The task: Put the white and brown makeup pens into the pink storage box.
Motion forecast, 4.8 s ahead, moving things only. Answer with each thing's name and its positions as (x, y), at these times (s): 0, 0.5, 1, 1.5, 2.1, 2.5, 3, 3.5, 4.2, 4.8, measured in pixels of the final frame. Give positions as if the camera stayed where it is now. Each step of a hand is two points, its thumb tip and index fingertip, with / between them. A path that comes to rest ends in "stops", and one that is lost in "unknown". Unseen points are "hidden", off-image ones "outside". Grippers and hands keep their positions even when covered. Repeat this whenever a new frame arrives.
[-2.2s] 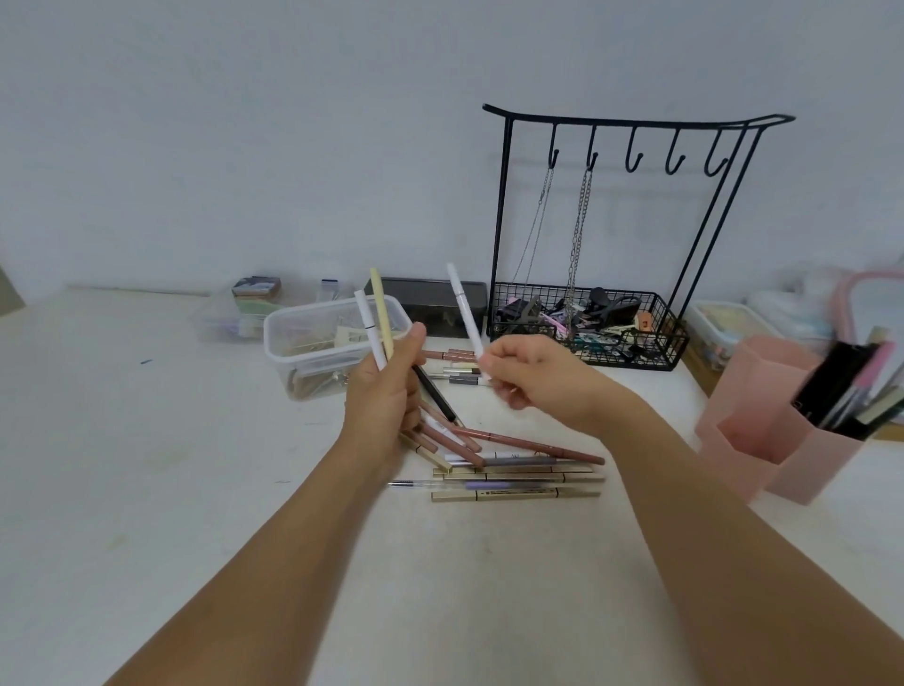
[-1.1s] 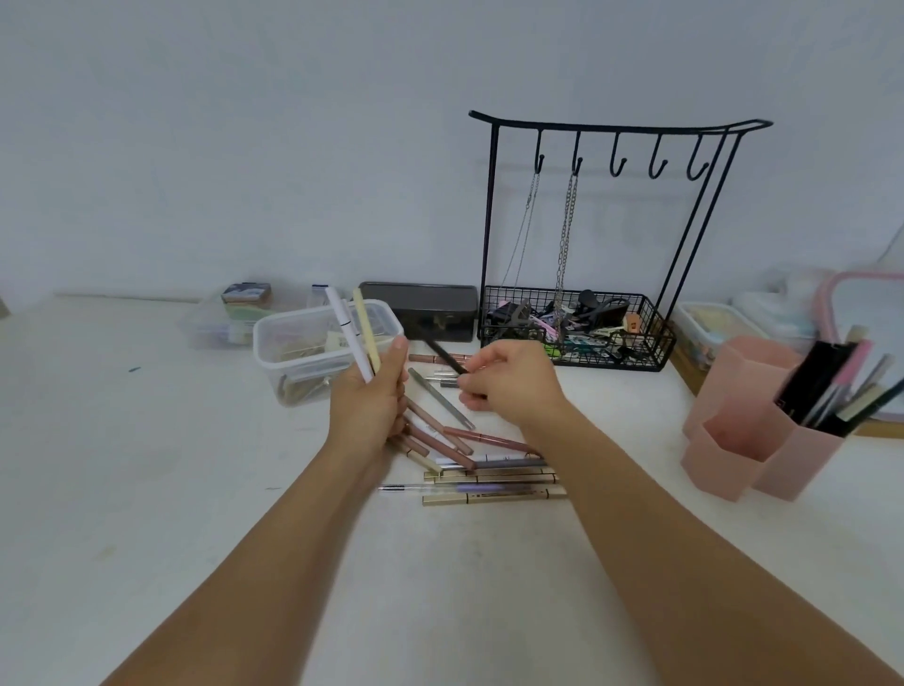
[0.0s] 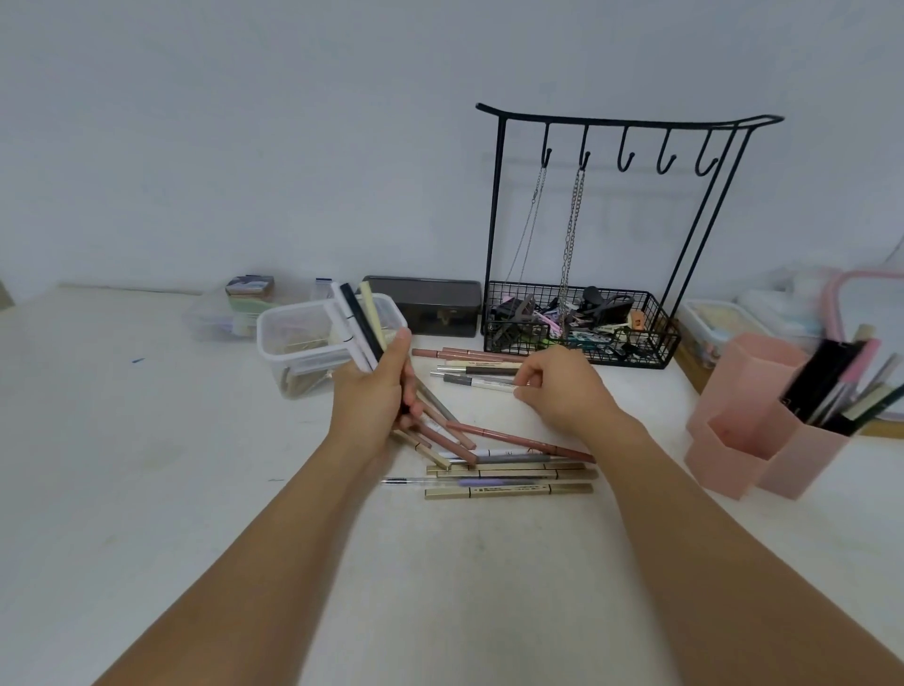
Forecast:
bunch of makeup pens: (367, 339) (380, 337) (367, 344) (372, 338) (374, 333) (385, 334) (357, 337) (366, 338) (371, 343) (364, 336)
black makeup pen: (367, 331) (379, 323) (369, 332) (377, 327) (380, 314) (392, 317) hidden hidden hidden hidden
white pen with grey cap: (487, 383) (424, 325) (360, 339) (368, 332) (368, 326) (386, 330) (351, 327) (366, 325) hidden hidden
brown pen with pale cap: (486, 371) (487, 376) (488, 380) (489, 382) (422, 316) (412, 319) (385, 350) hidden hidden hidden
slim silver makeup pen: hidden hidden hidden hidden hidden hidden (490, 384) (479, 375) (389, 346) (366, 309)
left hand: (406, 326)/(413, 375) (419, 318)/(416, 372) (407, 322)/(416, 378) (411, 323)/(403, 377) (411, 313)/(413, 363) (440, 346)/(439, 356) (389, 323)/(413, 364) (408, 330)/(397, 377) (417, 333)/(425, 366) (408, 322)/(399, 378)
right hand: (517, 387)/(516, 389) (438, 370)/(432, 372) (423, 384)/(426, 381) (514, 388)/(512, 386) (434, 376)/(426, 369) (422, 382)/(418, 377) (500, 347)/(501, 347) (518, 389)/(518, 398) (418, 380)/(417, 383) (529, 385)/(524, 386)

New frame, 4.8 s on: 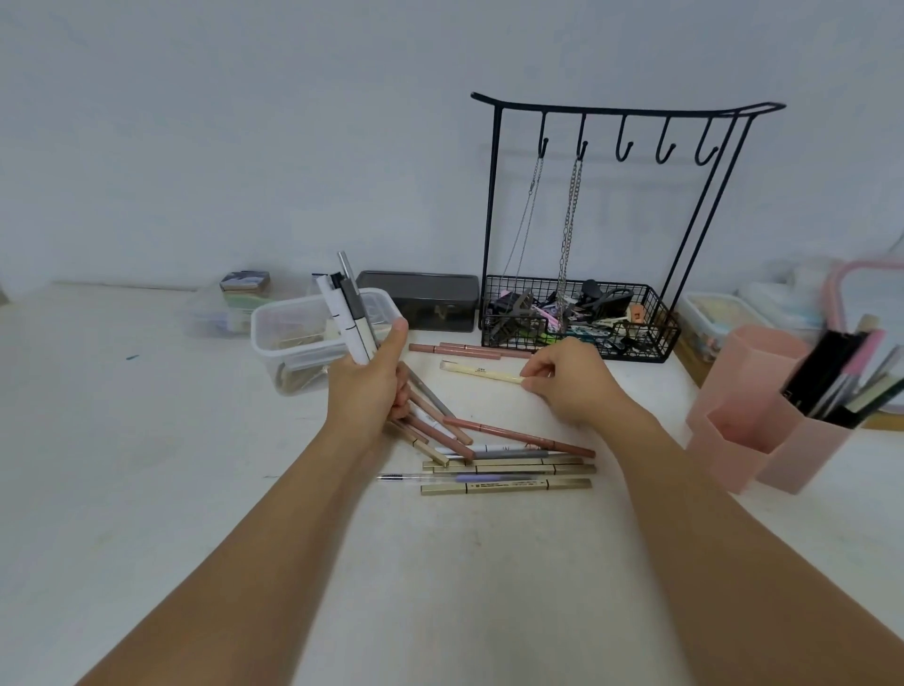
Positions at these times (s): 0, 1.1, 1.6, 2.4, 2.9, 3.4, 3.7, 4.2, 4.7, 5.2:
bunch of makeup pens: (359, 331) (362, 331) (364, 330) (340, 326) (322, 328) (359, 325) (334, 330) (330, 330) (355, 327) (339, 326)
cream makeup pen: (484, 373) (378, 317) (379, 316) (347, 325) (331, 321) (362, 318) (337, 324) (341, 334) (368, 324) (346, 323)
rose-brown makeup pen: (483, 348) (484, 350) (460, 324) (361, 323) (366, 315) (372, 306) (358, 308) (337, 312) hidden hidden
rose-brown makeup pen: (453, 351) (453, 351) (453, 351) (446, 366) (466, 358) (375, 323) (365, 340) hidden hidden hidden
grey makeup pen: (428, 392) (428, 392) (428, 392) (428, 392) (428, 392) (428, 392) (428, 392) (420, 393) (431, 321) (368, 348)
left hand: (404, 316)/(395, 373) (414, 322)/(406, 366) (422, 325)/(404, 371) (385, 317)/(401, 349) (382, 322)/(371, 348) (427, 326)/(417, 346) (382, 321)/(397, 336) (373, 314)/(377, 346) (419, 321)/(406, 347) (390, 325)/(401, 361)
right hand: (527, 380)/(522, 381) (511, 365)/(508, 349) (489, 355)/(487, 362) (458, 375)/(455, 370) (488, 377)/(484, 364) (408, 362)/(423, 345) (423, 357)/(427, 346) (445, 410)/(448, 409) (442, 344)/(437, 352) (425, 385)/(434, 387)

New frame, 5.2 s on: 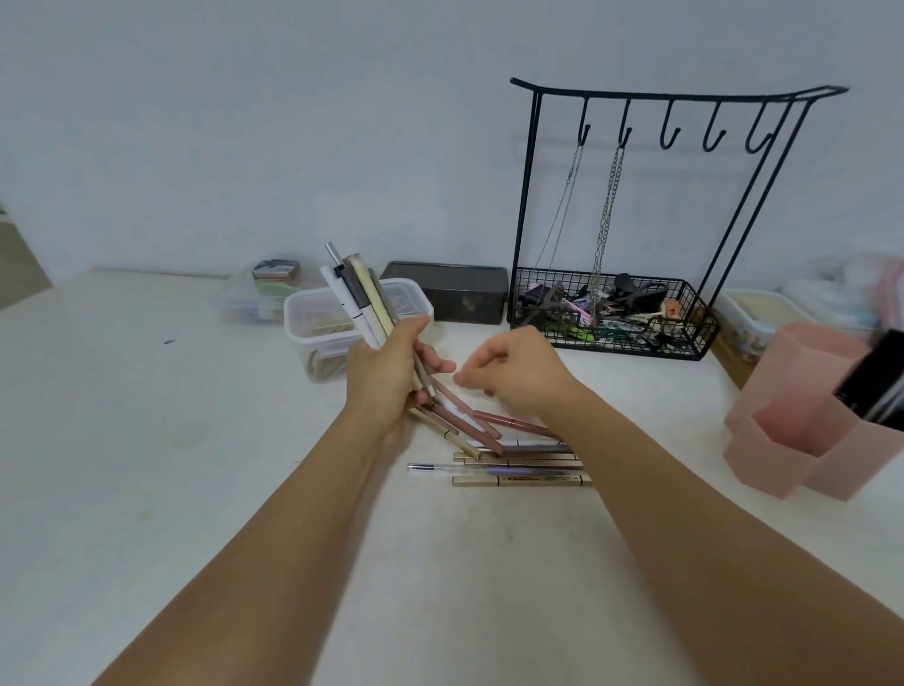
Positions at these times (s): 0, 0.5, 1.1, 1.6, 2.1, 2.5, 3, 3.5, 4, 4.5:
bunch of makeup pens: (373, 314) (386, 318) (408, 322) (407, 318) (406, 316) (423, 318) (395, 311) (390, 311) (457, 334) (418, 315)
cream makeup pen: (380, 311) (398, 323) (432, 325) (421, 330) (419, 331) (433, 327) (407, 317) (399, 317) (471, 340) hidden
light pink makeup pen: (465, 407) (477, 410) (471, 327) (437, 332) hidden hidden hidden hidden hidden hidden
long dusty-red makeup pencil: (528, 427) (528, 427) (528, 427) (528, 427) (560, 440) (525, 365) (543, 403) stops
white makeup pen with lettering: (458, 413) (458, 413) hidden hidden hidden hidden (473, 420) (491, 355) (496, 309) (453, 328)
left hand: (423, 315)/(433, 351) (443, 321)/(439, 349) (477, 325)/(461, 345) (465, 343)/(454, 341) (461, 326)/(448, 331) (475, 324)/(464, 345) (450, 312)/(439, 334) (442, 311)/(434, 332) (522, 355)/(491, 370) (490, 334)/(473, 325)
right hand: (455, 376)/(465, 378) (466, 400)/(476, 399) (471, 331)/(462, 338) (487, 398)/(497, 386) (508, 441)/(511, 438) (498, 331)/(495, 334) (468, 414)/(471, 409) (508, 343)/(510, 345) (502, 285)/(493, 280) (480, 317)/(467, 318)

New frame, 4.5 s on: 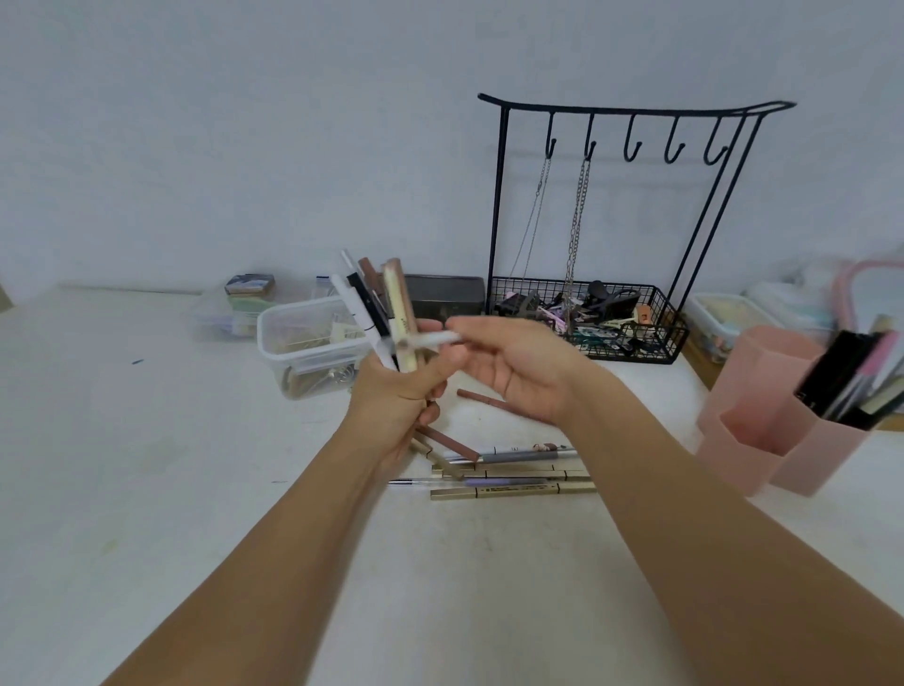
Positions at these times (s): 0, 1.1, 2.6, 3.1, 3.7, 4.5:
bunch of makeup pens: (391, 328) (667, 434) (722, 431) (827, 450) (729, 292) (695, 340)
pink hexagonal storage box: (774, 416) (774, 416) (788, 414) (729, 454) (727, 467) (715, 461)
left hand: (464, 345)/(448, 336) (680, 552)/(679, 506) (647, 477)/(664, 481) (718, 423)/(669, 332) (774, 446)/(712, 363) (725, 440)/(671, 347)
right hand: (454, 328)/(442, 329) (628, 458)/(641, 455) (710, 463)/(723, 479) (788, 472)/(790, 475) (699, 297)/(725, 324) (690, 359)/(702, 362)

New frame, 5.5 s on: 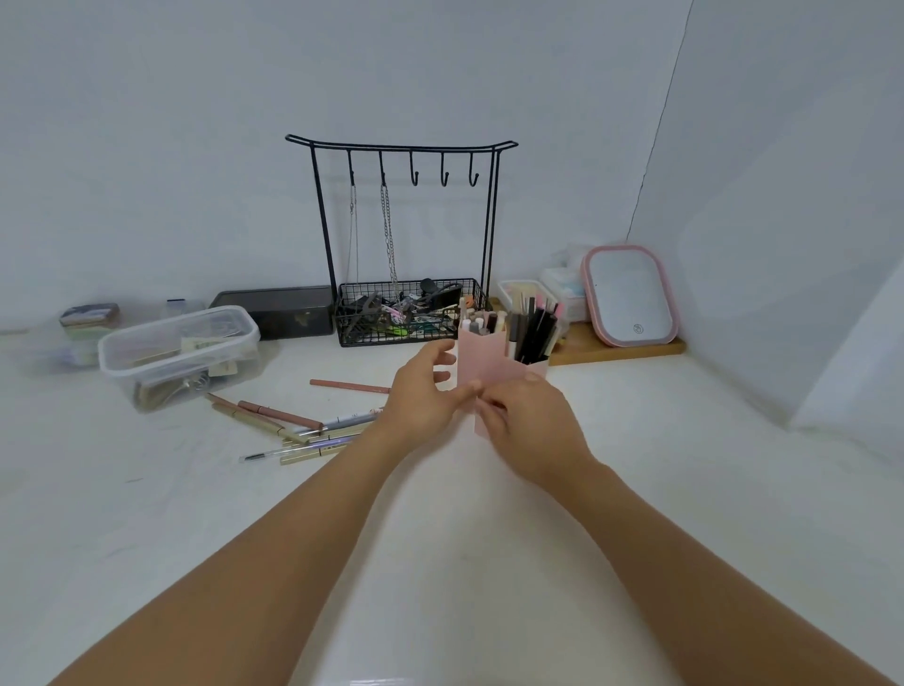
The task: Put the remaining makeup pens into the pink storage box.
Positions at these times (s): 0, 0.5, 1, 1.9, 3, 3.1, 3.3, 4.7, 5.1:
slim white makeup pen: hidden (381, 410) (364, 416) (322, 345) (220, 368) (219, 367) (222, 365) (171, 343) (179, 349)
blue-grey pen with silver cap: (343, 423) (343, 423) (343, 423) (343, 423) (353, 425) (353, 425) (354, 428) (188, 379) (172, 369)
left hand: (480, 382)/(455, 343) (318, 402)/(321, 384) (269, 414)/(275, 406) (278, 376)/(290, 382) (232, 391)/(255, 387) (232, 389)/(255, 386) (230, 386)/(255, 380) (192, 359)/(227, 385) (207, 372)/(222, 399)
right hand: (482, 400)/(484, 423) (386, 414)/(375, 396) (365, 407)/(357, 404) (366, 371)/(356, 372) (384, 415)/(383, 422) (386, 415)/(384, 418) (390, 414)/(388, 420) (372, 438)/(371, 439) (385, 433)/(379, 435)

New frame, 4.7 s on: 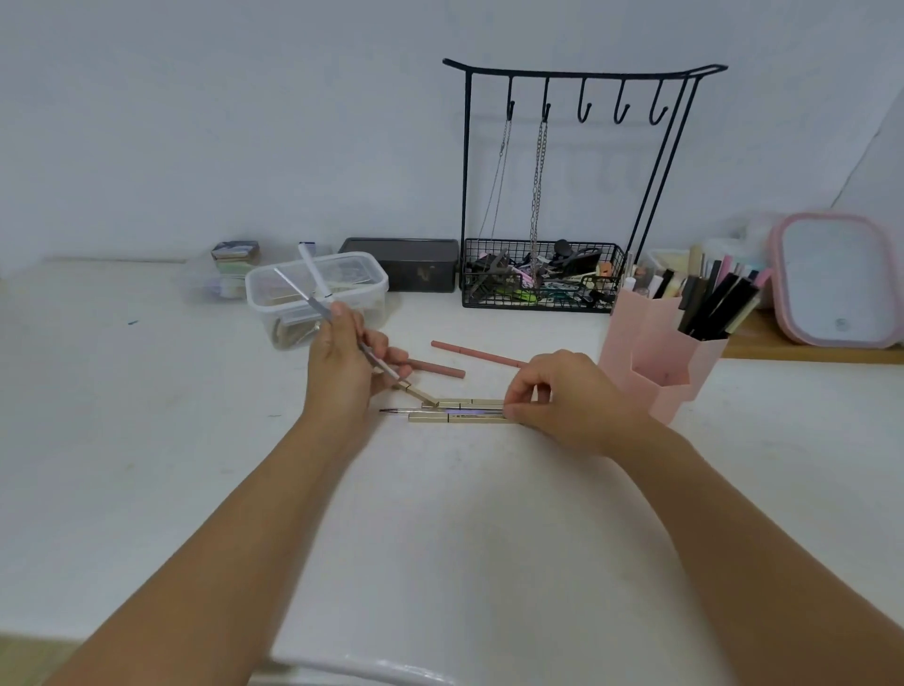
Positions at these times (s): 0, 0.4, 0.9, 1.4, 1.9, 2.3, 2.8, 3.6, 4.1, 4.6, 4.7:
slim white makeup pen: (319, 281) (323, 289) (332, 289) (339, 284) (355, 287) (329, 291) (300, 296) (314, 287) (346, 288) (400, 290) (393, 287)
blue-grey pen with silver cap: (336, 321) (320, 309) (324, 294) (334, 299) (352, 300) (328, 300) (283, 305) (301, 294) (327, 299) (355, 298) (360, 296)
clear purple makeup brush: (465, 412) (466, 411) (463, 414) (458, 330) (429, 328) (352, 311) (343, 309) (329, 305) (360, 309) (405, 301) (405, 296)
rose-gold pencil with metallic tip: hidden hidden hidden hidden hidden hidden (420, 393) (398, 303) (397, 302) (433, 333) (430, 319)
left hand: (336, 300)/(367, 332) (346, 316)/(358, 346) (354, 313)/(364, 354) (364, 307)/(379, 336) (427, 336)/(389, 344) (377, 305)/(390, 340) (327, 318)/(338, 340) (374, 306)/(378, 332) (407, 317)/(406, 337) (415, 325)/(428, 360) (412, 322)/(413, 361)
right hand: (506, 411)/(505, 412) (519, 408)/(515, 409) (497, 419)/(495, 416) (506, 359)/(500, 364) (475, 375)/(458, 371) (441, 378)/(443, 374) (412, 368)/(413, 375) (416, 351)/(411, 359) (409, 361)/(411, 367) (455, 310)/(446, 305) (456, 311)/(449, 296)

